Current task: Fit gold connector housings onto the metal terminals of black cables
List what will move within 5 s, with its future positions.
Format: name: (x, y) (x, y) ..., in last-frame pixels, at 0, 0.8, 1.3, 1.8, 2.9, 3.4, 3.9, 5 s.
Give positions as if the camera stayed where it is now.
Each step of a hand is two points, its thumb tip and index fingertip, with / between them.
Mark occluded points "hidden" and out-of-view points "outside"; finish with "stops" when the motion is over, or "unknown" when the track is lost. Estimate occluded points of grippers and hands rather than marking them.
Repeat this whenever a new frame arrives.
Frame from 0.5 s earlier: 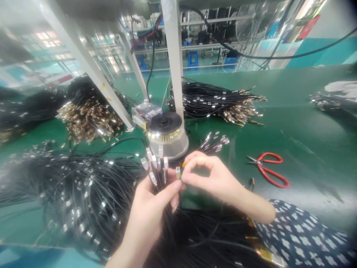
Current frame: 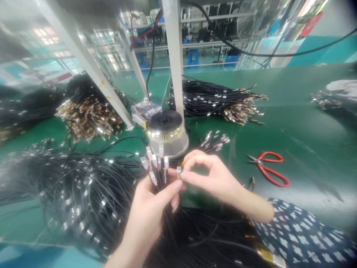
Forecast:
bunch of black cables with metal plugs: (159, 176) (158, 175) (165, 174) stops
small gold piece: hidden hidden hidden hidden (190, 160) (188, 174) (186, 175) (182, 174)
left hand: (184, 179)/(177, 175) (184, 182)/(177, 183) (188, 181)/(183, 181) (191, 186)/(188, 191) (191, 181)/(183, 179) (191, 181)/(181, 170) (191, 182)/(181, 172) (189, 180)/(179, 180)
right hand: (181, 176)/(186, 178) (183, 174)/(184, 180) (183, 175)/(185, 179) (182, 183)/(187, 182) (192, 161)/(191, 154) (190, 177)/(194, 162) (188, 176)/(192, 163) (186, 175)/(191, 162)

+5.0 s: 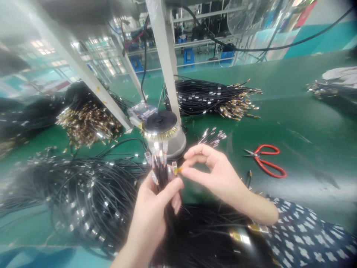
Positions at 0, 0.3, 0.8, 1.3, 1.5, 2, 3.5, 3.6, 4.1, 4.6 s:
bunch of black cables with metal plugs: (161, 172) (161, 171) (169, 172) (170, 175) (168, 174) (168, 173) (162, 175) stops
small gold piece: hidden hidden (188, 157) hidden hidden hidden (181, 175) stops
left hand: (183, 176)/(175, 177) (184, 176)/(179, 181) (191, 178)/(184, 180) (191, 183)/(189, 192) (189, 180)/(190, 189) (189, 179)/(187, 179) (183, 180)/(181, 173) stops
right hand: (181, 172)/(185, 159) (181, 169)/(188, 158) (183, 170)/(194, 158) (182, 179)/(187, 161) (184, 173)/(188, 160) (179, 173)/(185, 178) (182, 176)/(185, 162) (182, 176)/(186, 163) stops

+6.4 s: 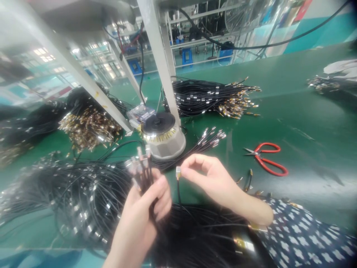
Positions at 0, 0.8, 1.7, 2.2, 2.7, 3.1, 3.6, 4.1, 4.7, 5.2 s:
bunch of black cables with metal plugs: (145, 177) (155, 177) (159, 180) (164, 178) (146, 181) (137, 185) (184, 176) (204, 178) (196, 179) (202, 196)
red-handled pliers: (266, 157) (266, 157) (266, 157) (266, 157) (266, 157) (266, 157) (266, 157) (265, 156) (301, 168) (323, 221)
left hand: (169, 176)/(164, 180) (179, 181)/(174, 184) (182, 183)/(179, 188) (183, 182)/(187, 184) (167, 173)/(172, 178) (164, 177)/(167, 174) (205, 175)/(207, 180) (226, 192)/(214, 180) (222, 187)/(216, 186) (229, 211)/(229, 212)
right hand: (180, 170)/(182, 174) (177, 174)/(180, 180) (172, 180)/(180, 183) (187, 153)/(189, 168) (178, 170)/(183, 172) (178, 181)/(183, 185) (239, 156)/(237, 158) (264, 158)/(258, 151) (294, 165)/(286, 177) (297, 228)/(298, 225)

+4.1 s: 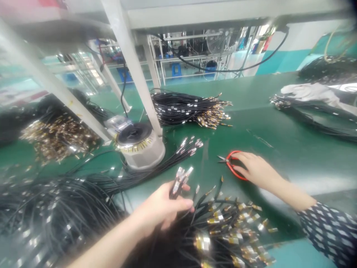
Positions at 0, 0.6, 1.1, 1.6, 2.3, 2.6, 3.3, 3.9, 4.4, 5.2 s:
bunch of black cables with metal plugs: (176, 188) (166, 190) (167, 207) (167, 228) (162, 234) (162, 233) (158, 236) (155, 234) (155, 234) (154, 214)
red-handled pliers: (235, 164) (252, 174) (262, 221) (251, 230) (243, 230) (241, 230) (239, 229) (234, 227) (236, 225) (232, 171)
left hand: (194, 201)/(187, 190) (189, 196)/(185, 196) (191, 220)/(191, 221) (190, 229)/(190, 239) (190, 231)/(184, 243) (188, 230)/(181, 253) (183, 229)/(189, 233) (184, 229)/(187, 239) (183, 228)/(188, 236) (177, 211)/(176, 222)
right hand: (235, 166)/(231, 159) (247, 172)/(244, 183) (245, 230)/(250, 227) (246, 238)/(267, 231) (238, 242)/(265, 233) unknown

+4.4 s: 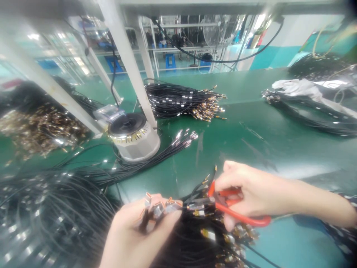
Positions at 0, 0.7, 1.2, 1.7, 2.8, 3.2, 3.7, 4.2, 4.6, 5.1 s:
bunch of black cables with metal plugs: (151, 217) (150, 200) (102, 189) (112, 201) (120, 183) (121, 183) (120, 183) (121, 187) (133, 191) (136, 195)
red-handled pliers: (228, 205) (225, 159) (221, 158) stops
small gold piece: hidden hidden hidden hidden (140, 133) (138, 133) (140, 131) (140, 146) (157, 169) (153, 180)
left hand: (178, 210)/(183, 217) (172, 196)/(171, 206) (133, 178)/(139, 181) (132, 207)/(143, 198) (140, 174)/(143, 176) (139, 174)/(143, 176) (139, 175)/(143, 176) (142, 178)/(144, 174) (158, 186)/(156, 176) (160, 189)/(158, 179)
right hand: (220, 223)/(238, 212) (213, 168)/(223, 171) (182, 223)/(172, 211) (177, 210)/(176, 213) (138, 132)/(142, 136) (137, 133)/(142, 134) (134, 136)/(141, 131) (139, 153)/(145, 148) (155, 181)/(161, 183) (153, 184)/(160, 185)

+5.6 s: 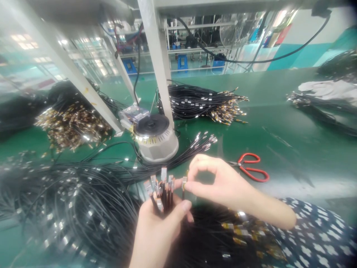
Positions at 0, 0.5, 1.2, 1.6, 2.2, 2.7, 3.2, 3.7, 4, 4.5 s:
bunch of black cables with metal plugs: (163, 198) (160, 194) (159, 191) (160, 190) (157, 193) (164, 192) (157, 189) (154, 189) (150, 192) (149, 194)
small gold piece: (185, 185) (177, 182) (180, 182) (177, 183) (177, 190) (194, 186) (203, 192) hidden hidden hidden
small gold piece: hidden (186, 173) hidden hidden hidden hidden hidden (196, 183) (187, 180) (172, 186)
left hand: (190, 195)/(183, 182) (183, 191)/(175, 187) (181, 191)/(178, 198) (182, 190)/(180, 199) (181, 195)/(179, 203) (184, 193)/(186, 192) (179, 187)/(181, 189) (176, 189)/(171, 189) (175, 192)/(169, 191) (173, 195)/(173, 184)
right hand: (186, 186)/(193, 190) (186, 173)/(181, 174) (179, 184)/(185, 186) (177, 183)/(183, 186) (175, 192)/(179, 186) (182, 174)/(182, 180) (179, 184)/(179, 175) (211, 225)/(205, 202) (187, 185)/(197, 174) (174, 191)/(179, 181)

